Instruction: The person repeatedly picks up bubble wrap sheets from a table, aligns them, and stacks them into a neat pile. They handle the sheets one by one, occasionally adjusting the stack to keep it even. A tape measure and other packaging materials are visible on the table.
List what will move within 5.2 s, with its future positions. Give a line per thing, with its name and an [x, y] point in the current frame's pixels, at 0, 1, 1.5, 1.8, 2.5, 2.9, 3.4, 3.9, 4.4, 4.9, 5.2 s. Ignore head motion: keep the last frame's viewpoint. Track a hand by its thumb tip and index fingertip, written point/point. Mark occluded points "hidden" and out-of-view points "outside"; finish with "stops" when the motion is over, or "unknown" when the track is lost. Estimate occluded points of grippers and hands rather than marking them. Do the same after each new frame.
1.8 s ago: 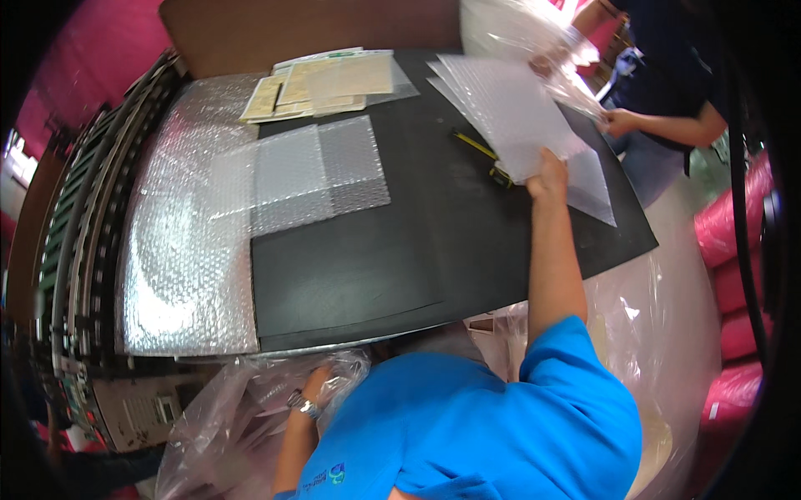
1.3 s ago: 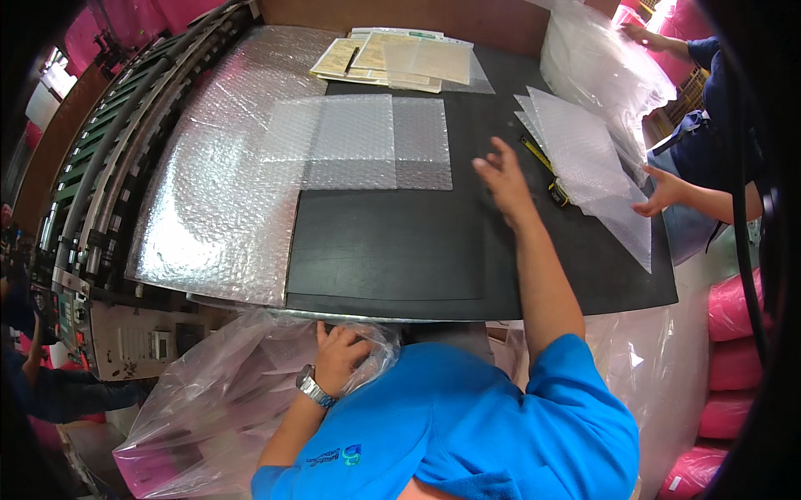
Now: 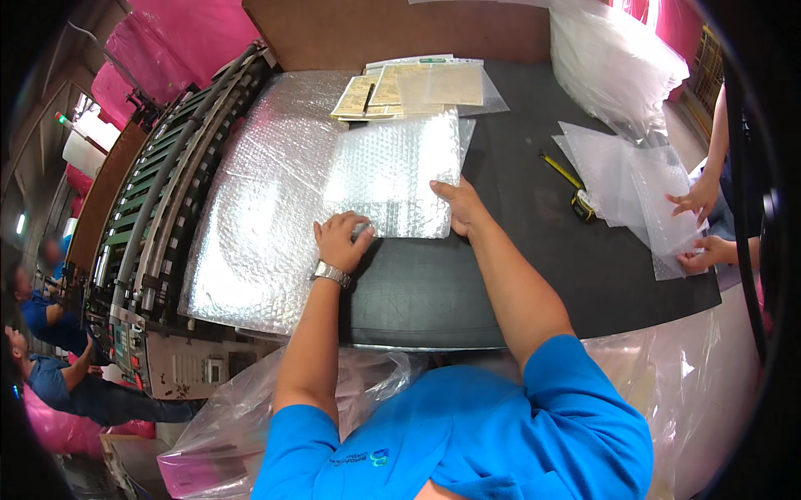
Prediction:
stack of bubble wrap sheets: [394, 175] [374, 186] [347, 183] [324, 195] [295, 207] [323, 203] [483, 148] [581, 145] [569, 149] stops
stack of bubble wrap sheets: hidden hidden hidden hidden [392, 189] [392, 189] [392, 189] [392, 189] [392, 182] [372, 189] [365, 195]
left hand: [370, 233]/[360, 216] [360, 275]/[348, 256] [340, 269]/[319, 256] [320, 272]/[298, 263] [275, 259]/[297, 240] [307, 262]/[319, 244] [386, 288]/[389, 276] [401, 295]/[399, 282] [401, 299]/[398, 284] [409, 298]/[406, 284] [395, 290]/[393, 276]
right hand: [430, 183]/[429, 171] [496, 205]/[515, 109] [454, 223]/[464, 185] [448, 238]/[451, 207] [448, 241]/[448, 213] [457, 223]/[440, 209] [537, 188]/[539, 168] [607, 162]/[599, 169] [413, 232]/[420, 196] [428, 198]/[443, 170] [423, 208]/[429, 182]

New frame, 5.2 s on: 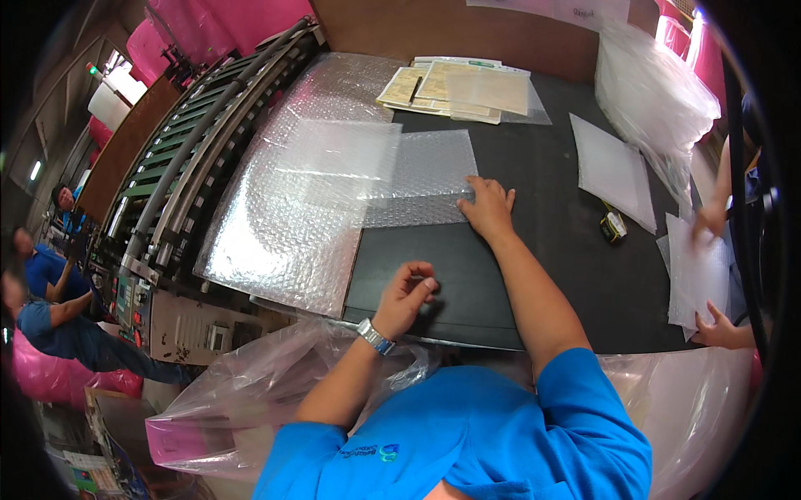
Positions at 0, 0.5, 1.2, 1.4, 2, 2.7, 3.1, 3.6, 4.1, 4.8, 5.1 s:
stack of bubble wrap sheets: [421, 179] [422, 171] [433, 179] [432, 177] [430, 177] [430, 177] [430, 178] [420, 183] [405, 181] stops
left hand: [427, 279]/[425, 265] [387, 219]/[373, 197] [321, 199]/[317, 191] [265, 202]/[271, 198] [266, 208]/[264, 205] [263, 209]/[264, 207] [274, 206]/[265, 202] [352, 215]/[326, 188] [366, 230]/[354, 206] [336, 207]/[318, 195] [325, 206]/[311, 198]
right hand: [461, 204]/[471, 180] [471, 190]/[478, 170] [477, 184]/[476, 173] [481, 179]/[477, 172] [485, 176]/[476, 171] [485, 177]/[476, 171] [483, 180]/[475, 172] stops

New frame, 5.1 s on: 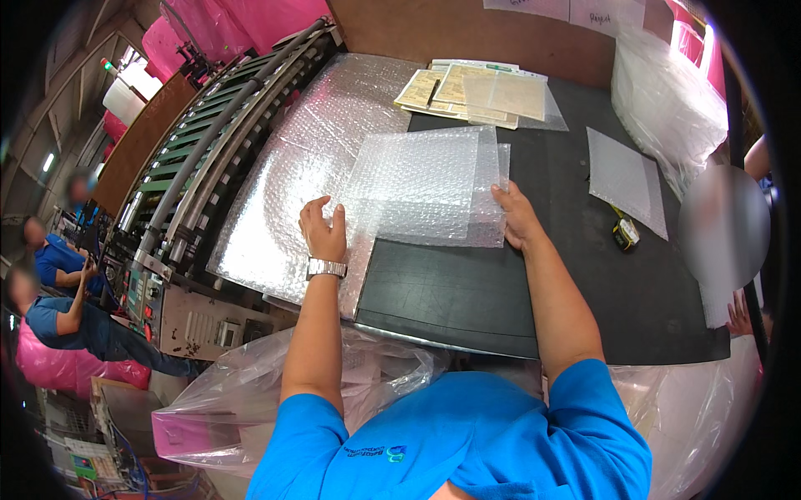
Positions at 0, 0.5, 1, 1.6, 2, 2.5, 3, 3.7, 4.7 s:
stack of bubble wrap sheets: [425, 186] [427, 186] [424, 185] [458, 182] [464, 197] [473, 241] [473, 177] [427, 161] [313, 168]
left hand: [340, 207]/[327, 199] [327, 209]/[307, 205] [383, 211]/[364, 196] [466, 261]/[461, 233] [453, 241]/[428, 193] [424, 255]/[407, 225] [418, 258]/[385, 202] [402, 231]/[380, 212] [294, 224]/[292, 214]
right hand: [494, 187]/[488, 181] [494, 187]/[488, 181] [497, 187]/[490, 180] [554, 193]/[512, 176] [519, 228]/[521, 191] [566, 202]/[565, 190] [555, 222]/[573, 169] [521, 222]/[543, 180] [497, 268]/[495, 237]

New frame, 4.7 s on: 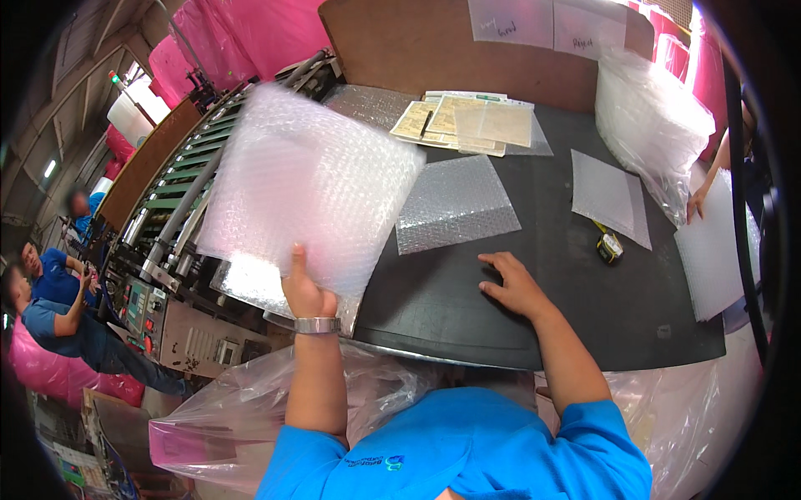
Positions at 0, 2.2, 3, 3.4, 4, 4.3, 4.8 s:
stack of bubble wrap sheets: [313, 194] [612, 201] stops
stack of bubble wrap sheets: [456, 204] [434, 202] [418, 208] [424, 208] stops
left hand: [295, 245]/[293, 237] [430, 306]/[424, 291] [400, 248]/[382, 221] [418, 270]/[412, 249] [276, 225]/[293, 226] stops
right hand: [485, 287]/[483, 258] [470, 203]/[496, 184] [470, 218]/[482, 201] [466, 219]/[488, 198] stops

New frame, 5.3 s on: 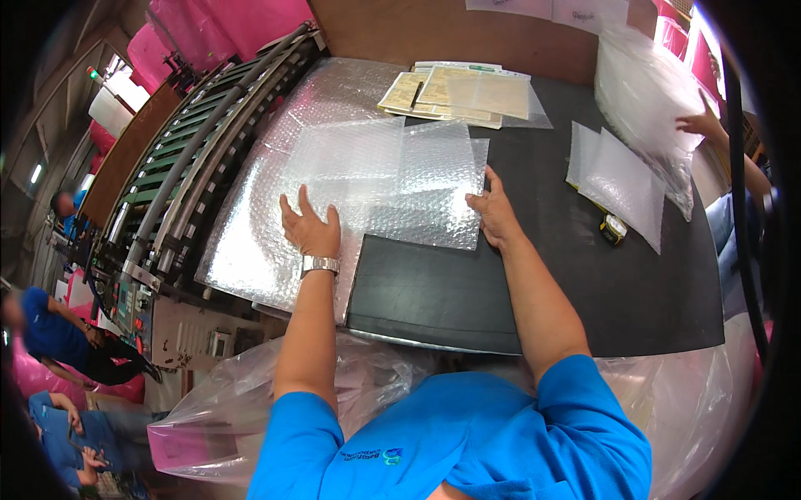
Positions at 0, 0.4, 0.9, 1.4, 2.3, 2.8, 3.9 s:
stack of bubble wrap sheets: [419, 184] [407, 184] [413, 187] [415, 187] [415, 187] [396, 188] [424, 181]
left hand: [327, 206]/[299, 186] [380, 231]/[370, 206] [353, 211]/[341, 195] [321, 206]/[312, 199] [315, 210]/[300, 206] [383, 229]/[371, 204] [319, 203]/[318, 198]

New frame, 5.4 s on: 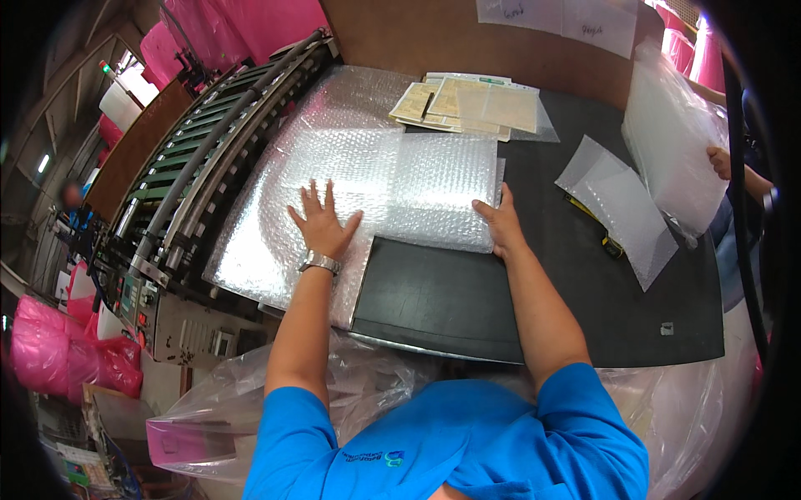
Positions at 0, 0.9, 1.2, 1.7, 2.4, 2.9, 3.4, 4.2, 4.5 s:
stack of bubble wrap sheets: [423, 191] [465, 161] [458, 221] [466, 217] [362, 164] [326, 205] [318, 243] [327, 241] [324, 242]
left hand: [356, 214]/[324, 184] [410, 240]/[326, 187] [418, 286]/[379, 208] [429, 275]/[402, 228] [357, 249]/[321, 237] [330, 263]/[313, 256] [320, 285]/[303, 278] stops
right hand: [473, 204]/[499, 186] [541, 207]/[541, 133] [544, 237]/[512, 159] [525, 243]/[535, 181] [503, 241]/[522, 204] [501, 248]/[506, 218] [511, 230]/[512, 208] [517, 232]/[509, 210] [543, 219]/[523, 199]

